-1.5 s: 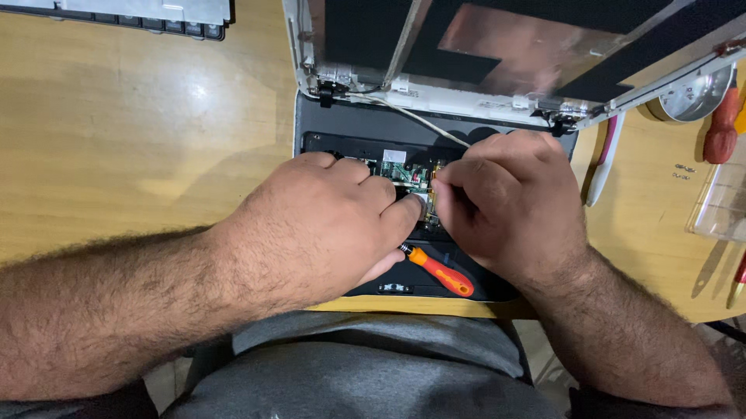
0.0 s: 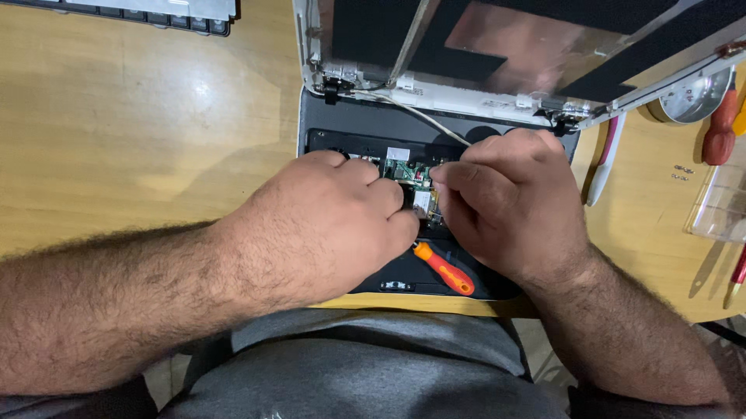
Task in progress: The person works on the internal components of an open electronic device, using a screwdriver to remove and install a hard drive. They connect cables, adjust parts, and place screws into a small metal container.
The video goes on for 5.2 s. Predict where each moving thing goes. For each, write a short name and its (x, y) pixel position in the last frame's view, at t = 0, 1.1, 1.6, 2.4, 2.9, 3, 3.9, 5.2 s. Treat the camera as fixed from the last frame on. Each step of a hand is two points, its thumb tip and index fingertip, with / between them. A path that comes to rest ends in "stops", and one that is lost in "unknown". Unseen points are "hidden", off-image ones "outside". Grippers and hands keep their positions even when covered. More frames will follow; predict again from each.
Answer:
small round metal container: (692, 90) (692, 90) (692, 90) (692, 90) (692, 90) (692, 90) (692, 90) (729, 82)
left hand: (362, 223)/(373, 233) (400, 257)/(400, 189) (405, 271)/(391, 192) (397, 267)/(390, 186) (376, 241)/(375, 191) (385, 249)/(381, 190) (400, 255)/(390, 190) (424, 247)/(420, 222)
right hand: (437, 169)/(444, 171) (437, 170)/(468, 196) (456, 184)/(452, 197) (449, 192)/(440, 180) (471, 204)/(467, 201) (462, 207)/(459, 203) (465, 208)/(463, 211) (676, 130)/outside

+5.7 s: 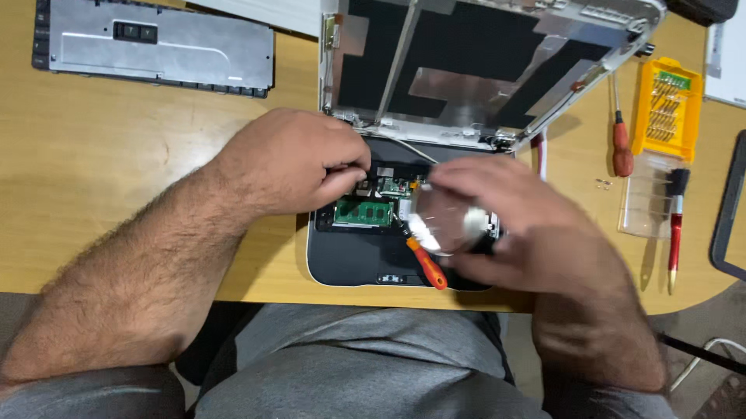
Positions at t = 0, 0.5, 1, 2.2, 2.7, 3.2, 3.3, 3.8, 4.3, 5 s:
red and orange screwdriver: (421, 254) (421, 254) (421, 254) (482, 167) (477, 177) (452, 183) (449, 181) (441, 184) (434, 190) (420, 187)
small round metal container: (448, 219) (375, 189) (365, 193) (380, 199) stops
left hand: (356, 175)/(361, 171) (355, 239)/(346, 158) (349, 226)/(354, 167) (337, 229)/(347, 171) (355, 231)/(362, 165) (358, 234)/(365, 165) (355, 235)/(364, 165) (347, 232)/(364, 168) (352, 236)/(356, 173) (347, 234)/(369, 164)
right hand: (455, 268)/(431, 175) (372, 238)/(370, 155) (387, 269)/(406, 199) (495, 172)/(510, 153) (490, 181)/(512, 166) (451, 191)/(466, 177) (450, 192)/(463, 174) (442, 196)/(454, 178) (440, 203)/(443, 181) (425, 204)/(433, 182)

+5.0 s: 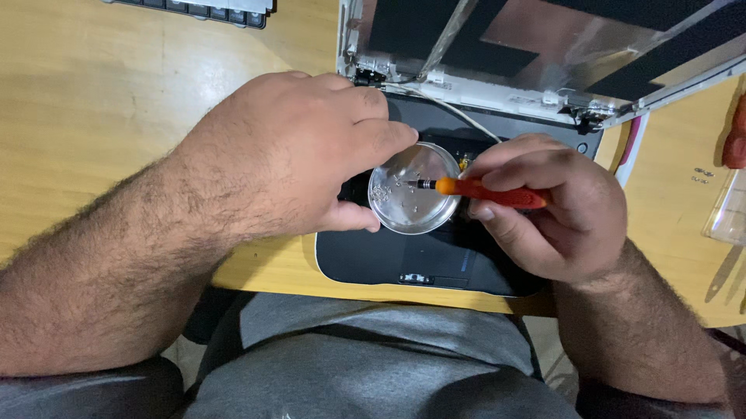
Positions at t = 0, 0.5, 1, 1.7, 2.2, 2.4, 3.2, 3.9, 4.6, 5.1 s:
red and orange screwdriver: (476, 190) (483, 192) (528, 171) (565, 173) (502, 215) (500, 211) (519, 200) (468, 211) (442, 209) (517, 172)
left hand: (367, 227)/(403, 138) (383, 232)/(407, 151) (426, 196)/(425, 180) (411, 156)/(407, 145) (376, 170)/(362, 181) (384, 182)/(388, 183) (372, 171)/(372, 176) (367, 172)/(364, 178) (359, 170)/(360, 181) (381, 169)/(395, 173)
right hand: (476, 209)/(495, 181) (497, 204)/(517, 183) (563, 179)/(579, 150) (591, 178)/(617, 161) (501, 220)/(498, 204) (497, 217)/(500, 199) (532, 199)/(532, 174) (476, 238)/(481, 206) (447, 231)/(456, 209) (549, 181)/(563, 154)

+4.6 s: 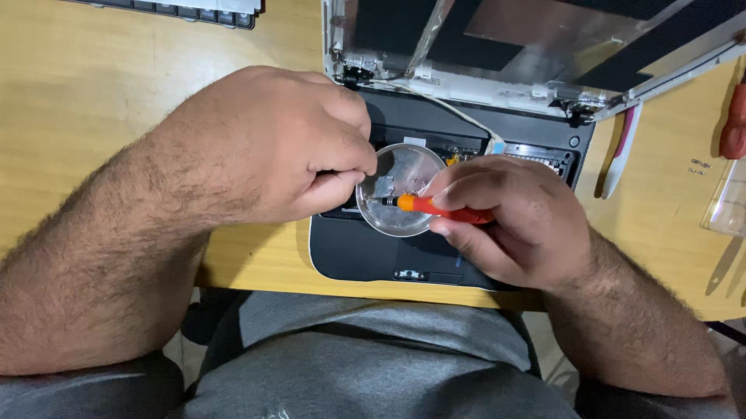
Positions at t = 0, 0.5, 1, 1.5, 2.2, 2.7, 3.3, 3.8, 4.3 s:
red and orange screwdriver: (431, 206) (502, 167) (502, 166) (503, 171) (488, 174) (528, 167) (508, 180) (495, 187) (444, 210)
left hand: (348, 169)/(350, 180) (370, 167)/(385, 171) (384, 181)/(403, 186) (376, 158)/(387, 161) (380, 187)/(387, 198) (376, 153)/(386, 165) (353, 176)/(349, 175) (394, 181)/(383, 175) (359, 174)/(354, 176)
right hand: (437, 227)/(444, 205) (533, 175)/(546, 148) (537, 177)/(564, 145) (533, 177)/(557, 153) (508, 188)/(533, 168) (548, 170)/(585, 162) (523, 185)/(562, 182) (510, 207)/(543, 194) (452, 224)/(463, 211)

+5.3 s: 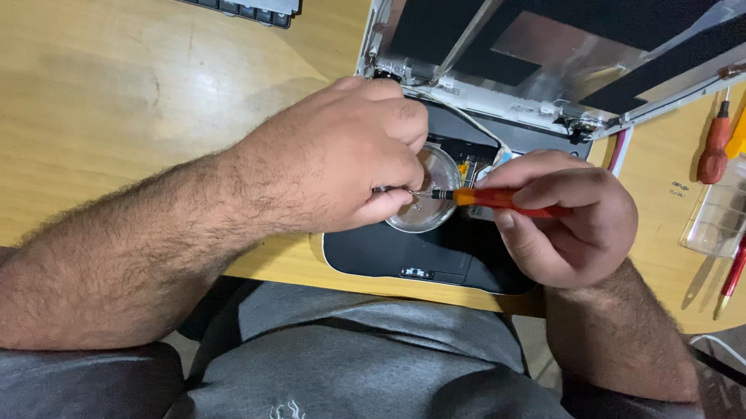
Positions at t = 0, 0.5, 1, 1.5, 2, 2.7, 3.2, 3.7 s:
red and orange screwdriver: (490, 199) (498, 201) (509, 200) (484, 210) (490, 206) (511, 204) (514, 203) (515, 213)
left hand: (406, 187)/(389, 191) (409, 172)/(381, 194) (416, 222)/(429, 183) (393, 169)/(380, 184) (402, 198)/(391, 188) (426, 202)/(416, 201) (432, 202)/(422, 200) (435, 208)/(430, 196)
right hand: (504, 213)/(528, 203) (511, 216)/(537, 207) (527, 213)/(555, 208) (491, 224)/(508, 210) (497, 219)/(515, 211) (525, 213)/(557, 212) (525, 215)/(561, 211) (528, 229)/(563, 225)

